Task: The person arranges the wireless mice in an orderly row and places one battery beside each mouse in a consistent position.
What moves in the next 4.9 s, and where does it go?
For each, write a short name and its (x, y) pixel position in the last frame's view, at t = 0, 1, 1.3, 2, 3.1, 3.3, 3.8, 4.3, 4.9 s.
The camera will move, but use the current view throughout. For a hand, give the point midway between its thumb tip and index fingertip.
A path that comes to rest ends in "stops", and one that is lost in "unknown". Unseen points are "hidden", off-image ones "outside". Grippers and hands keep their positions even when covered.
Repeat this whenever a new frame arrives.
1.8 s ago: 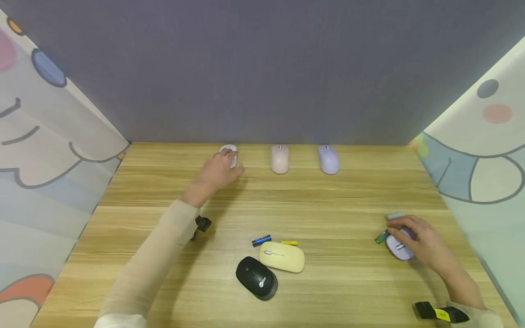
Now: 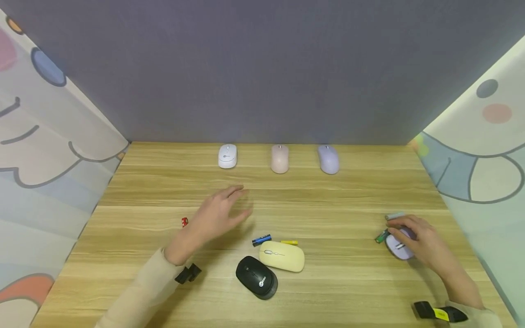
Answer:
left hand: (248, 203) (259, 250) (263, 260) (263, 279) (264, 287) (263, 287) unknown
right hand: (394, 234) (396, 232) (398, 241) (405, 250) (410, 250) stops

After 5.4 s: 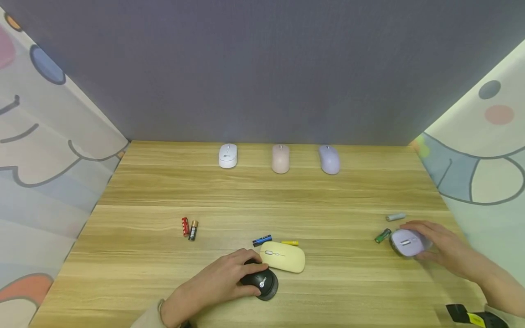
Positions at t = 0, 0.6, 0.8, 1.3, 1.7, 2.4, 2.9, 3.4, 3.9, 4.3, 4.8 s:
lavender wireless mouse: (410, 241) (408, 233) (406, 229) (394, 211) (387, 204) (372, 197) (361, 194) (351, 193) (345, 193) (342, 193) (340, 193)
right hand: (417, 248) (415, 237) (415, 233) (399, 217) (392, 208) (374, 191) (362, 186) (353, 185) (346, 184) stops

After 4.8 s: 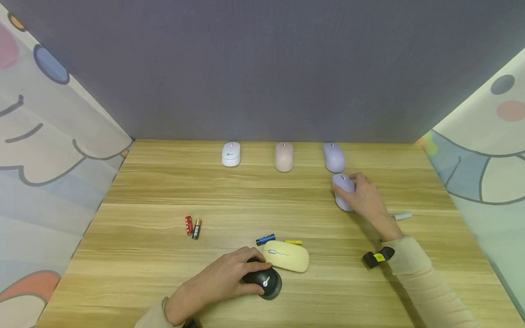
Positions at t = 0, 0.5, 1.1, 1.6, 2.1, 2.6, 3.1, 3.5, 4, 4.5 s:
right hand: (346, 183) (345, 183) (343, 184) (344, 184) (343, 184) (345, 181) (345, 182) (346, 182) (339, 184) (324, 193)

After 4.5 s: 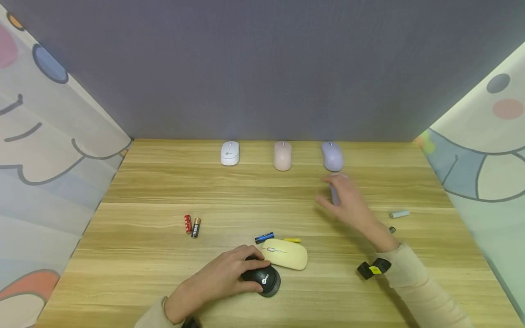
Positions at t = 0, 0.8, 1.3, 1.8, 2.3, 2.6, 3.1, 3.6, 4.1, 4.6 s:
pale yellow wireless mouse: (285, 254) (285, 254) (285, 254) (285, 254) (285, 254) (285, 254) (285, 254) (285, 254) (286, 248) (287, 241)
right hand: (322, 191) (295, 219) (285, 242) (279, 253) (276, 259) (275, 261) (274, 263) (274, 260) (276, 255) (278, 247)

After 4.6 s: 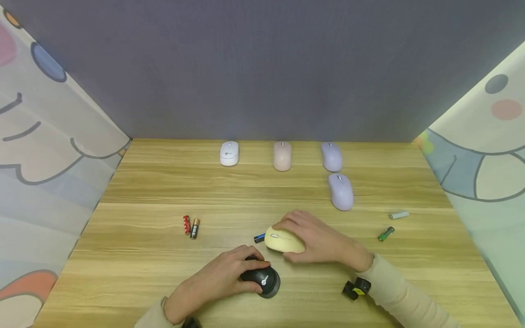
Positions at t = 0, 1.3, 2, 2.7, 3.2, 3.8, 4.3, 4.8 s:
pale yellow wireless mouse: (287, 241) (290, 217) (292, 202) (289, 194) (287, 190) stops
right hand: (278, 247) (284, 219) (287, 200) (286, 190) (285, 185) stops

